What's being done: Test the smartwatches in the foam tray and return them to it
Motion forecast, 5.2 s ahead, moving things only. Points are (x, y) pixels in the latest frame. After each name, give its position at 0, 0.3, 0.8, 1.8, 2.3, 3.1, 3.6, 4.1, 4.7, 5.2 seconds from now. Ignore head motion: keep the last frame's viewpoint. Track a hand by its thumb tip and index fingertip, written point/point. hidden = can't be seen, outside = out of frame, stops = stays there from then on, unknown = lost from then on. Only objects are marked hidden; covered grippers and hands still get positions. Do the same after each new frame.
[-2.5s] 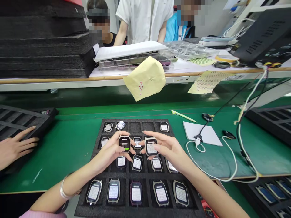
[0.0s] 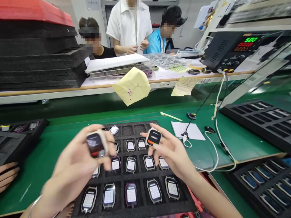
silver smartwatch: (96, 145) (121, 145) (123, 146) (123, 147) (123, 148) (122, 148) (122, 147) (126, 130) stops
silver smartwatch: (154, 138) (147, 142) (146, 145) (144, 147) (144, 147) (144, 150) (144, 149) (139, 129) stops
left hand: (100, 159)/(101, 127) (131, 149)/(129, 135) (129, 145)/(132, 136) (131, 156)/(130, 136) (131, 158)/(130, 138) (130, 147)/(131, 141) (130, 151)/(129, 137) (130, 136)/(130, 125) (110, 133)/(116, 128) (117, 129)/(117, 120)
right hand: (156, 145)/(152, 123) (148, 147)/(143, 128) (145, 147)/(139, 132) (144, 155)/(139, 133) (144, 155)/(139, 134) (145, 151)/(138, 135) (142, 158)/(137, 135) (139, 133)/(136, 125) (154, 130)/(152, 125) (153, 124)/(152, 119)

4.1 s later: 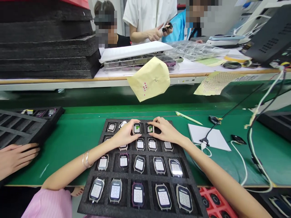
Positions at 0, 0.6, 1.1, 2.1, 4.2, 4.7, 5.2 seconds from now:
silver smartwatch: (123, 124) (124, 125) (125, 121) (135, 138) hidden hidden hidden
silver smartwatch: (168, 129) (168, 128) (169, 125) (159, 140) hidden hidden (162, 141)
left hand: (140, 135)/(142, 123) (120, 129)/(127, 125) (128, 127)/(129, 117) (138, 137)/(142, 131) unknown
right hand: (150, 133)/(148, 123) (168, 131)/(165, 126) (168, 125)/(167, 119) (161, 134)/(155, 129) unknown

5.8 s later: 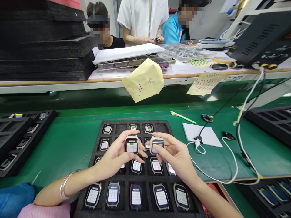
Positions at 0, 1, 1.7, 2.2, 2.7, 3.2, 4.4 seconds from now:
silver smartwatch: (132, 145) (129, 145) (129, 142) (121, 127) stops
silver smartwatch: (157, 145) (155, 149) (154, 149) (162, 127) (159, 123) stops
silver smartwatch: (107, 129) (107, 129) (107, 129) (108, 129) (108, 129) (109, 125) (125, 133)
silver smartwatch: (164, 144) (164, 144) (164, 144) (164, 144) (164, 144) (163, 137) (150, 132)
left hand: (138, 150)/(140, 132) (138, 147)/(139, 133) (138, 149)/(136, 128) (125, 131)/(125, 123) (105, 133)/(111, 128) (108, 127)/(112, 124) (125, 147)/(132, 124)
right hand: (155, 145)/(152, 134) (156, 146)/(151, 136) (154, 158)/(150, 133) (161, 130)/(159, 121) (167, 146)/(164, 139) (164, 141)/(162, 134) (150, 129)/(148, 124)

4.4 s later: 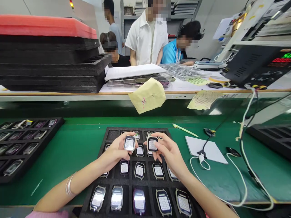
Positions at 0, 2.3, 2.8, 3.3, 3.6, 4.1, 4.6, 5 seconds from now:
silver smartwatch: (130, 144) hidden hidden (111, 144) (131, 149) (133, 151) stops
silver smartwatch: (153, 144) hidden hidden (165, 147) (160, 151) (159, 154) (156, 154) (158, 158)

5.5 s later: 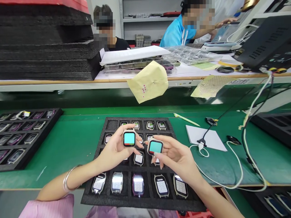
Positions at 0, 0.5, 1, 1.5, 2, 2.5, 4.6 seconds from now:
silver smartwatch: (130, 138) (123, 135) (110, 124) stops
silver smartwatch: (156, 147) (168, 135) (168, 138) hidden hidden hidden (169, 140)
silver smartwatch: (124, 139) (124, 139) (124, 139) (123, 139) (129, 126) (129, 137) hidden
silver smartwatch: (151, 139) (151, 139) (151, 139) (150, 138) (155, 131) (151, 140) hidden
left hand: (139, 146)/(137, 126) (132, 142)/(129, 122) (114, 127)/(115, 121) (126, 144)/(124, 138) (129, 131)/(130, 121) (129, 146)/(136, 126) unknown
right hand: (156, 154)/(153, 137) (165, 139)/(165, 128) (160, 139)/(156, 134) (151, 143)/(149, 136) (155, 137)/(151, 124) (151, 138)/(149, 130) unknown

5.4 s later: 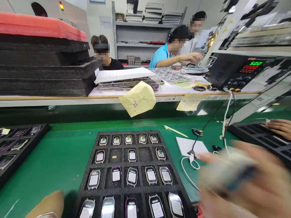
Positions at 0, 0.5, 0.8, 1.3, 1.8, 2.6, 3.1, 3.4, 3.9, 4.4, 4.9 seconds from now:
silver smartwatch: hidden (121, 154) (123, 156) (122, 154) (122, 155) (119, 152) (115, 149) (115, 152) (113, 154) (113, 154) hidden
silver smartwatch: hidden (149, 151) (148, 153) (145, 155) (148, 159) (142, 160) (139, 151) (140, 148) (139, 149) (141, 151) hidden

